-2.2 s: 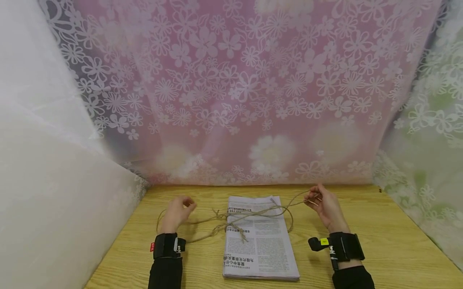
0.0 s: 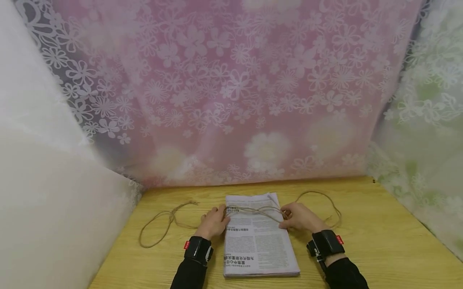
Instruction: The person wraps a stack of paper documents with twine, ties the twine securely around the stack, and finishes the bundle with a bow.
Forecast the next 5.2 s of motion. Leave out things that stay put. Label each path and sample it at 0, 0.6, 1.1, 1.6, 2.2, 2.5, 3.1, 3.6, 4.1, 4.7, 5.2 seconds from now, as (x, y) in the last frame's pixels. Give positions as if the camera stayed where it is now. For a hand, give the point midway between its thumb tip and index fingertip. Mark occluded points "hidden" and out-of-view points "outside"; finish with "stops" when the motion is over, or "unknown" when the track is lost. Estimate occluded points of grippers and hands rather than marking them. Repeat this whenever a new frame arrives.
brown twine: (255, 210) (254, 213) (255, 215) (255, 219) (255, 216) (256, 216) (257, 223) (257, 224) (259, 224) (259, 224) (261, 219)
left hand: (231, 211) (229, 219) (228, 215) (226, 221) (234, 214) (242, 215) (238, 221) (238, 226) (250, 245) (254, 263) (238, 240)
right hand: (283, 220) (281, 216) (288, 212) (287, 218) (282, 217) (280, 215) (284, 221) (283, 217) (274, 213) (275, 212) (289, 217)

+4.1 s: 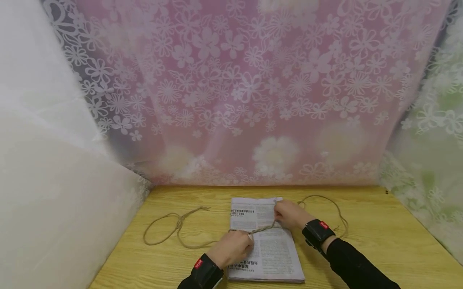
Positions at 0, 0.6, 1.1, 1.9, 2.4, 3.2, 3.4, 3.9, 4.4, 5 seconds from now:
left hand: (254, 249) (257, 269) (241, 244) (231, 227) (228, 227) (223, 228) (223, 228) (228, 229) (222, 221) (219, 226)
right hand: (279, 218) (281, 218) (295, 224) (301, 239) (297, 228) (301, 230) stops

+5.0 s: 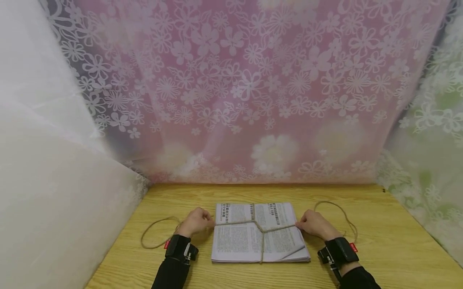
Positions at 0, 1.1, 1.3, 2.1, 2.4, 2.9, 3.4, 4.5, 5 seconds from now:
stack of printed papers: (259, 232) (259, 234) (258, 233) (258, 231) (257, 230) (257, 226) (259, 212) (265, 228) (265, 228)
brown twine: (259, 227) (261, 226) (260, 225) (260, 225) (260, 225) (264, 222) (263, 210) (262, 226) (261, 226)
left hand: (218, 224) (225, 222) (223, 218) (224, 211) (222, 212) (225, 209) (224, 200) (226, 223) (225, 220)
right hand: (302, 229) (301, 229) (300, 229) (301, 230) (301, 230) (301, 230) (300, 207) (303, 221) (304, 219)

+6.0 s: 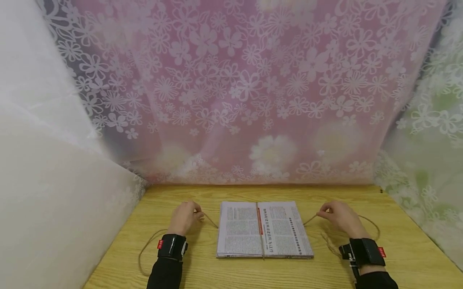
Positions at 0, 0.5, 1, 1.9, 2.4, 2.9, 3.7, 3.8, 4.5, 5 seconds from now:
brown twine: (260, 228) (260, 227) (260, 226) (261, 224) (263, 228) (255, 208) (259, 217) (259, 217) (260, 218) (276, 221)
left hand: (208, 215) (232, 196) (247, 189) (283, 163) (307, 157) (319, 173) (312, 212) (311, 212) (323, 208) (301, 182)
right hand: (318, 214) (297, 192) (283, 187) (345, 166) (346, 166) (346, 166) (360, 167) (360, 168) (363, 169) (345, 174)

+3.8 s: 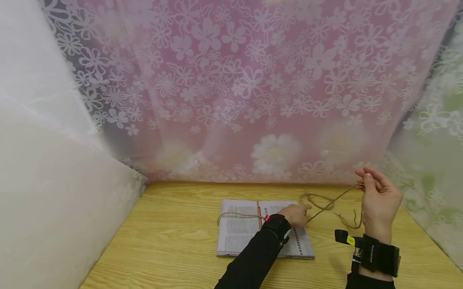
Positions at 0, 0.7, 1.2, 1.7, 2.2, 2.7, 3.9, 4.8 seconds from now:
brown twine: (260, 217) (261, 218) (278, 222) (263, 220) (262, 219) (260, 216) stops
left hand: (314, 213) (326, 209) (304, 182) (260, 169) (229, 178) (212, 186) (210, 209) (252, 211)
right hand: (366, 169) (369, 171) (349, 175) (338, 182) (306, 192) (292, 216) (304, 210) (301, 208)

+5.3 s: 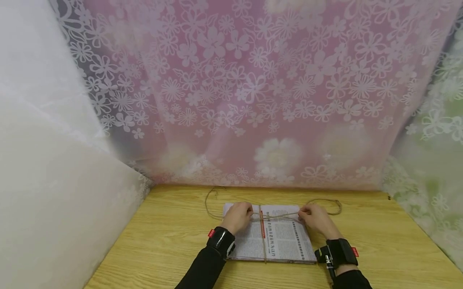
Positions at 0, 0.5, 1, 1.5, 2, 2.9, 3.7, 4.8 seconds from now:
brown twine: (263, 218) (264, 220) (265, 221) (274, 219) (268, 220) stops
left hand: (256, 215) (255, 218) (265, 227) (271, 223) stops
right hand: (301, 214) (303, 216) (303, 217) (303, 217) (302, 217) (305, 215) (288, 217) (290, 218)

